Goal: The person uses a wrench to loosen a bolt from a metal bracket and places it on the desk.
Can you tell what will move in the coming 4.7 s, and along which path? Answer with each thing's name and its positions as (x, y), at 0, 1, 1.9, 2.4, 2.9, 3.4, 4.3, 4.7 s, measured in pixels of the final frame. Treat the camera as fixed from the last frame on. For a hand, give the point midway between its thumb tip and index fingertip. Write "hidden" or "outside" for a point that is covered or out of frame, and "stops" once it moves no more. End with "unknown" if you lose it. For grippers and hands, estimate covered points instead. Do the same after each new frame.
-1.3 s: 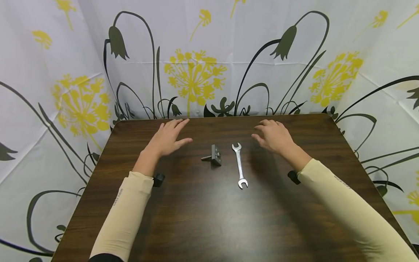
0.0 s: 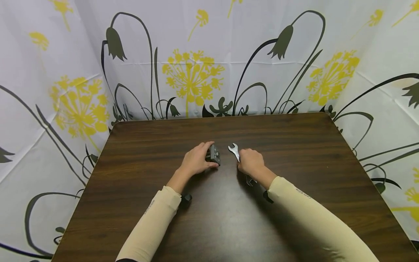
silver open-ended wrench: (243, 164) (243, 162) (214, 177) (221, 173) (234, 161) (237, 152) (223, 130) (234, 123)
square metal bracket with bolt: (214, 154) (210, 151) (210, 148) (208, 147) (209, 147) (210, 150) (214, 154) (213, 151)
left hand: (208, 153) (204, 151) (201, 149) (201, 148) (202, 148) (203, 151) (207, 155) (207, 153)
right hand: (234, 163) (231, 162) (202, 173) (209, 170) (215, 161) (220, 153) (215, 129) (223, 125)

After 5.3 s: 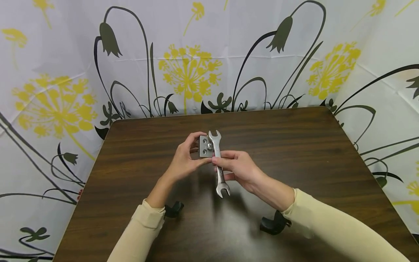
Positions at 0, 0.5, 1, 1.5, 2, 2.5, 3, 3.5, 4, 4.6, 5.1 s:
silver open-ended wrench: (219, 164) (204, 172) (199, 174) (204, 173) (213, 168) (226, 159) (229, 142) (220, 125) (212, 121) (225, 131) (202, 164)
left hand: (202, 147) (196, 144) (198, 144) (196, 143) (195, 142) (194, 143) (196, 144) (197, 146) (199, 146) (197, 145) (193, 142)
right hand: (204, 157) (193, 169) (188, 172) (192, 170) (202, 166) (213, 160) (218, 143) (211, 125) (205, 120) (212, 133) (192, 160)

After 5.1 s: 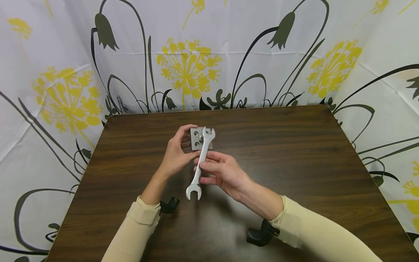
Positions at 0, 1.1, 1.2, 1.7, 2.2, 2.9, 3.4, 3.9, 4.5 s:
silver open-ended wrench: (201, 163) (185, 165) (184, 165) (189, 167) (199, 170) (215, 162) (227, 151) (226, 130) (210, 116)
right hand: (191, 158) (175, 162) (175, 162) (179, 165) (188, 168) (204, 160) (215, 152) (214, 130) (201, 115)

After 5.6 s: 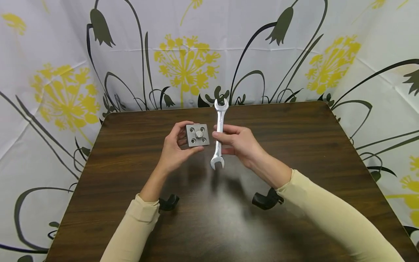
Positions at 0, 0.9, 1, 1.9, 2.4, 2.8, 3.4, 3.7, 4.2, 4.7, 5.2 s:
silver open-ended wrench: (219, 134) (186, 165) (185, 165) (179, 158) (179, 159) (178, 160) (187, 162) (197, 167) (212, 162) (226, 145) (221, 122)
right hand: (205, 131) (175, 162) (174, 162) (169, 154) (169, 155) (168, 155) (175, 160) (184, 165) (200, 161) (214, 147) (213, 123)

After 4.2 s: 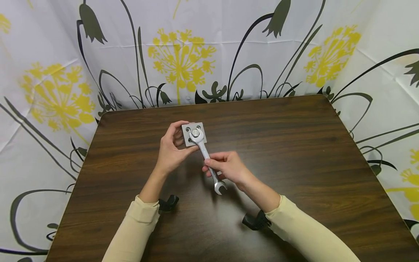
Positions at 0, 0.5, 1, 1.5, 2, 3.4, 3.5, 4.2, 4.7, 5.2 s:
silver open-ended wrench: (208, 161) (223, 143) (218, 119) (202, 110) (205, 105) (193, 164) (192, 165) (180, 161) (176, 158) (189, 164)
right hand: (196, 160) (211, 145) (209, 121) (194, 108) (197, 99) (181, 163) (180, 164) (168, 159) (165, 155) (176, 162)

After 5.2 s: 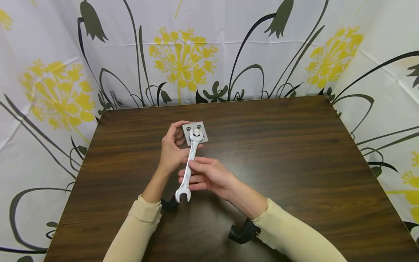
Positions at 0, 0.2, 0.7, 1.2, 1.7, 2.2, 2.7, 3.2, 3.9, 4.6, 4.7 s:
silver open-ended wrench: (190, 164) (199, 166) (214, 158) (224, 138) (221, 122) (208, 115) (224, 109) (225, 135) (190, 159) (184, 163) (186, 162)
right hand: (177, 162) (186, 163) (203, 162) (214, 141) (212, 124) (202, 115) (216, 110) (211, 137) (179, 156) (173, 160) (175, 159)

